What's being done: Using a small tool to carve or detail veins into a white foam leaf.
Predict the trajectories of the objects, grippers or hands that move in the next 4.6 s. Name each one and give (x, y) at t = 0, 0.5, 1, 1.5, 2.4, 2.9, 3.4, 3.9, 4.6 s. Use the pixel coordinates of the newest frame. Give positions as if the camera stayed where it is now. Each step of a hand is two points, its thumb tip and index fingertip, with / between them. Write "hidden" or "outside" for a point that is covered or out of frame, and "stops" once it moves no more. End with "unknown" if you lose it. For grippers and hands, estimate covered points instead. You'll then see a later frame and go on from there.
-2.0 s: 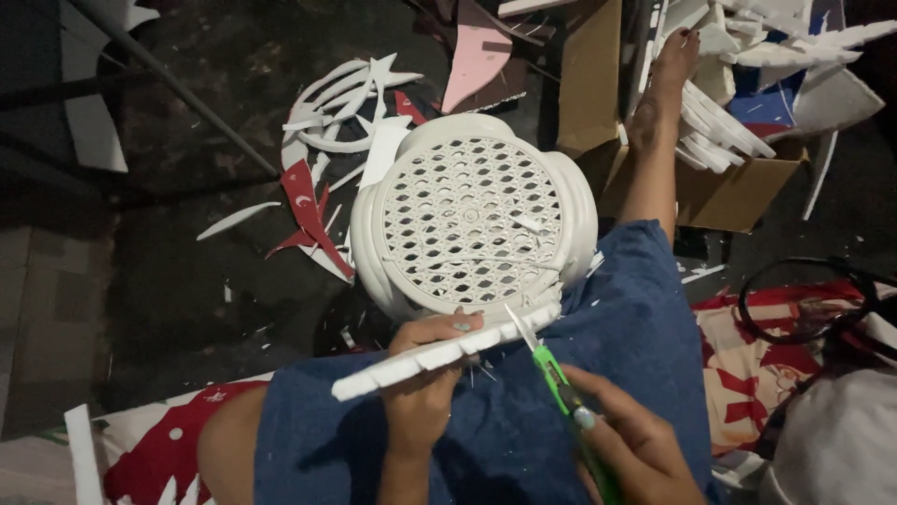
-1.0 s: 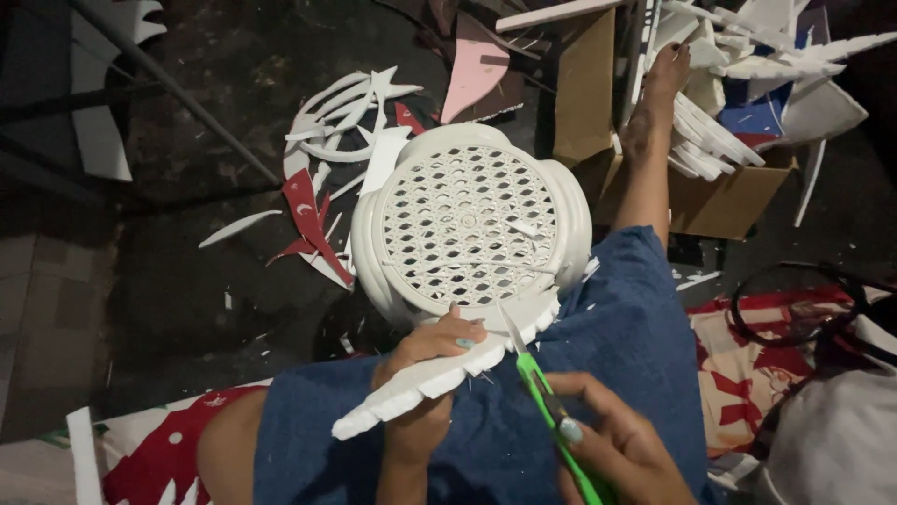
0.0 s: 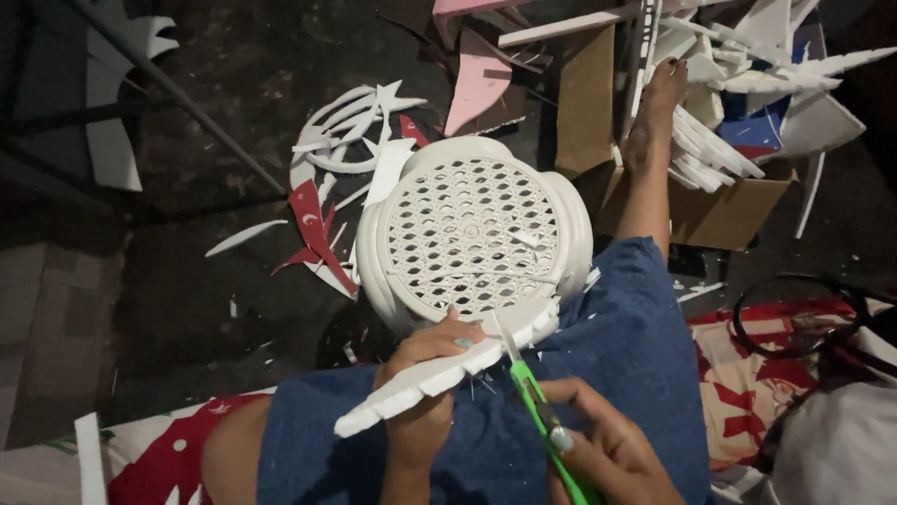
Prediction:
white foam leaf: (448, 366) (453, 331) (454, 335) (444, 328) (437, 330) (437, 331) (441, 334) stops
green utility knife: (541, 412) (580, 281) (537, 321) (511, 388) (510, 400) stops
left hand: (471, 363)/(456, 352) (455, 343)/(440, 325) (458, 335)/(437, 357) (453, 340)/(443, 337) (451, 343)/(441, 338) (452, 343)/(442, 338) (454, 345)/(449, 348) (458, 350)/(450, 347) (461, 355)/(448, 342)
right hand: (560, 436)/(532, 396) (594, 329)/(592, 288) (551, 361)/(541, 313) (520, 394)/(502, 355) (522, 399)/(495, 365) (514, 406)/(490, 372) (510, 406)/(486, 371) (511, 398)/(488, 370) (512, 395)/(491, 366)

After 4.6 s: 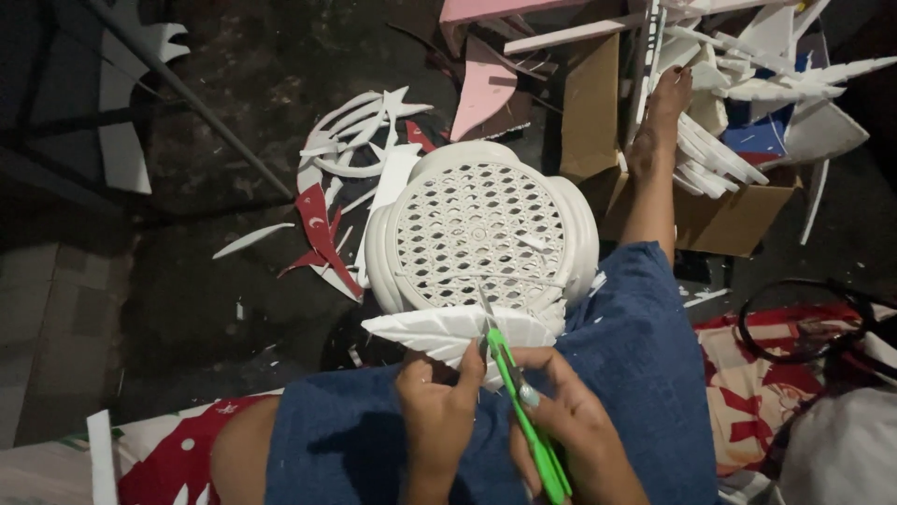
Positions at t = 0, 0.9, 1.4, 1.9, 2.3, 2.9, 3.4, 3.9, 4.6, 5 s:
white foam leaf: (462, 334) (469, 332) (468, 330) (478, 341) (496, 360) (520, 389) stops
green utility knife: (519, 397) (518, 400) (516, 402) (564, 378) (576, 286) (524, 296) (529, 299) (564, 309) (572, 299) (554, 314)
left hand: (476, 353)/(463, 341) (479, 351)/(469, 341) (476, 350)/(456, 382) (484, 354)/(466, 376) (486, 359)/(484, 345) (509, 392)/(513, 362) (509, 390)/(513, 361) (508, 395)/(515, 365) (516, 399)/(513, 378) (519, 402)/(508, 382)
right hand: (527, 393)/(505, 365) (526, 403)/(507, 369) (521, 402)/(505, 371) (573, 367)/(550, 326) (594, 329)/(589, 271) (530, 332)/(529, 341) (542, 344)/(538, 343) (560, 369)/(543, 356) (571, 364)/(554, 348) (561, 376)/(547, 354)

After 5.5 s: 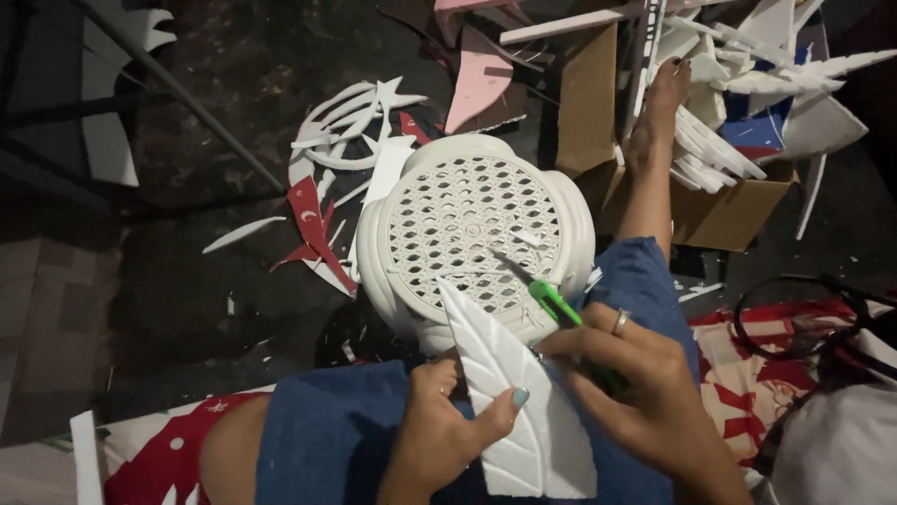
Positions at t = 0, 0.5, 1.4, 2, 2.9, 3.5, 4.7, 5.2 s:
white foam leaf: (514, 396) (513, 397) (516, 400) (513, 399) (501, 358) (517, 377) (517, 381) (509, 384)
green utility knife: (561, 310) (554, 318) (547, 315) (535, 311) (593, 348) (603, 351) stops
left hand: (511, 404)/(507, 382) (511, 405)/(506, 381) (510, 411)/(505, 387) (509, 409)/(505, 383) (479, 349)/(483, 316) (484, 382)/(497, 372) (516, 372)/(521, 353) (429, 313)/(432, 325)
right hand: (567, 379)/(544, 356) (557, 378)/(550, 359) (556, 371)/(552, 376) (544, 359)/(543, 364) (585, 406)/(585, 406) (604, 409)/(603, 411) (601, 415)/(600, 410) (600, 417)/(601, 411)

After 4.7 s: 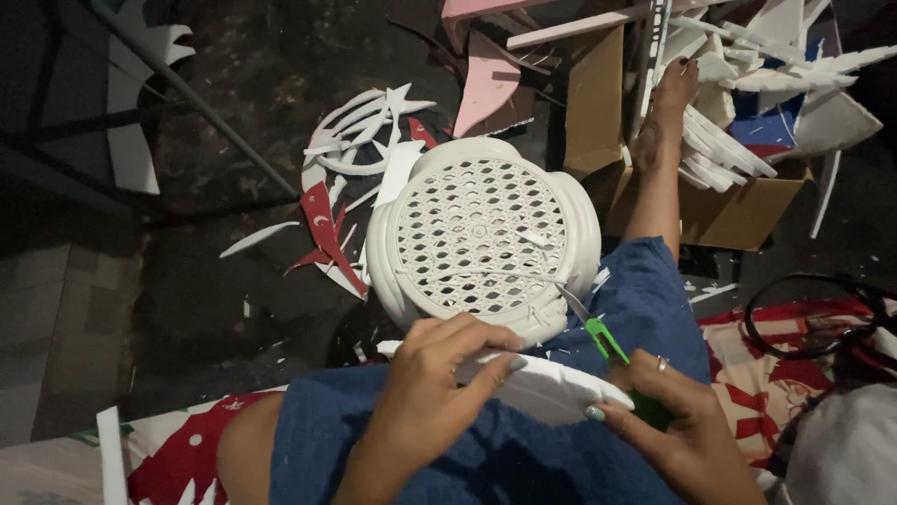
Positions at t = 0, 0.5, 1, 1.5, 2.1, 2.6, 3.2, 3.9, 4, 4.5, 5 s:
white foam leaf: (516, 379) (510, 383) (502, 353) (460, 324) (464, 335) (471, 342) (479, 351) (506, 398) (502, 388) (519, 330) (525, 301)
green utility knife: (610, 348) (606, 350) (578, 343) (613, 355) (591, 327) (605, 316) (617, 315) (609, 334) (595, 346) (587, 369) (588, 373)
left hand: (512, 369)/(517, 351) (428, 312)/(432, 324) (467, 358)/(460, 330) (422, 335)/(404, 301) (425, 351)/(414, 320) (436, 360)/(428, 332) (453, 367)/(442, 338) (475, 369)/(462, 328) (475, 365)/(458, 321) (418, 360)/(444, 340) (492, 352)/(474, 324)
right hand: (600, 414)/(600, 409) (599, 415)/(601, 410) (586, 383)/(582, 386) (629, 376)/(617, 343) (576, 345)/(579, 323) (576, 340)/(574, 312) (581, 334)/(581, 323) (592, 358)/(584, 342) (582, 365)/(568, 356) (558, 393)/(560, 387) (580, 387)/(592, 360)

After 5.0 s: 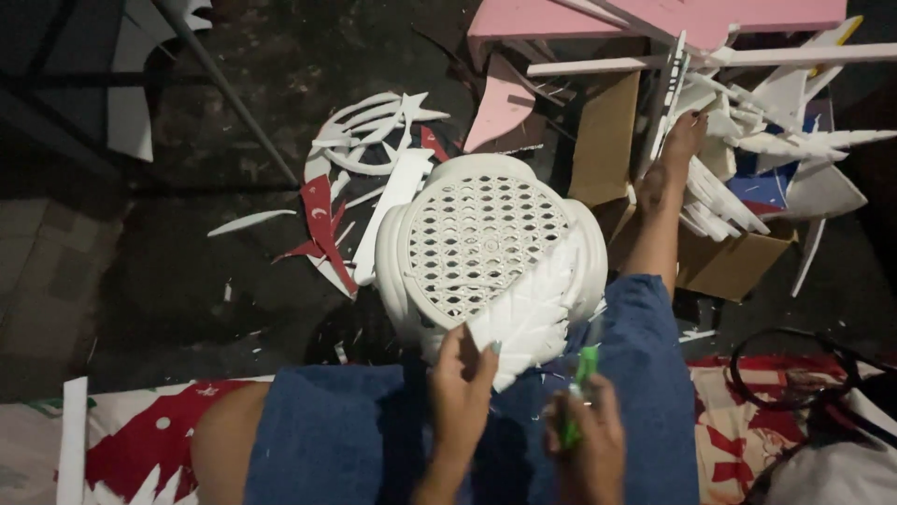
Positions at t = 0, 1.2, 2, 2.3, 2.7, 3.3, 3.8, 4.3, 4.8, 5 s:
green utility knife: (580, 384) (513, 347) (510, 346) (509, 348) (505, 347) (503, 351) (487, 357) (531, 320) (461, 341) (505, 309)
left hand: (493, 355)/(477, 326) (485, 333)/(475, 312) (486, 332)/(480, 313) (485, 333)/(480, 312) (485, 334)/(481, 311) (487, 336)/(481, 318) (478, 343)/(481, 319) (491, 336)/(480, 315) (480, 335)/(479, 317) (493, 337)/(485, 325)
right hand: (572, 397)/(584, 373) (521, 369)/(511, 323) (519, 372)/(505, 329) (517, 374)/(505, 332) (515, 373)/(500, 329) (512, 376)/(496, 335) (496, 380)/(484, 336) (538, 359)/(542, 331) (476, 368)/(461, 360) (510, 337)/(498, 316)

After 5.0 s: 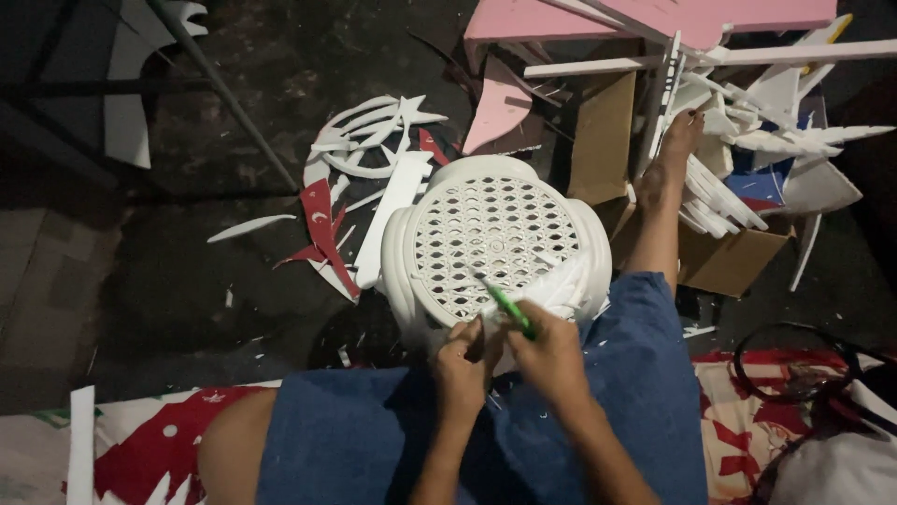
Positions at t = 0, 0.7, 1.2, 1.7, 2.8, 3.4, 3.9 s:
green utility knife: (512, 310) (423, 344) (531, 324) (527, 323) (526, 317) (531, 320) (526, 311)
left hand: (499, 337)/(491, 326) (479, 353)/(482, 337) (499, 336)/(490, 315) stops
right hand: (516, 337)/(505, 317) (435, 367)/(431, 321) (549, 365)/(537, 318) (551, 369)/(531, 320) (549, 358)/(531, 315) (556, 364)/(538, 320) (552, 356)/(531, 307)

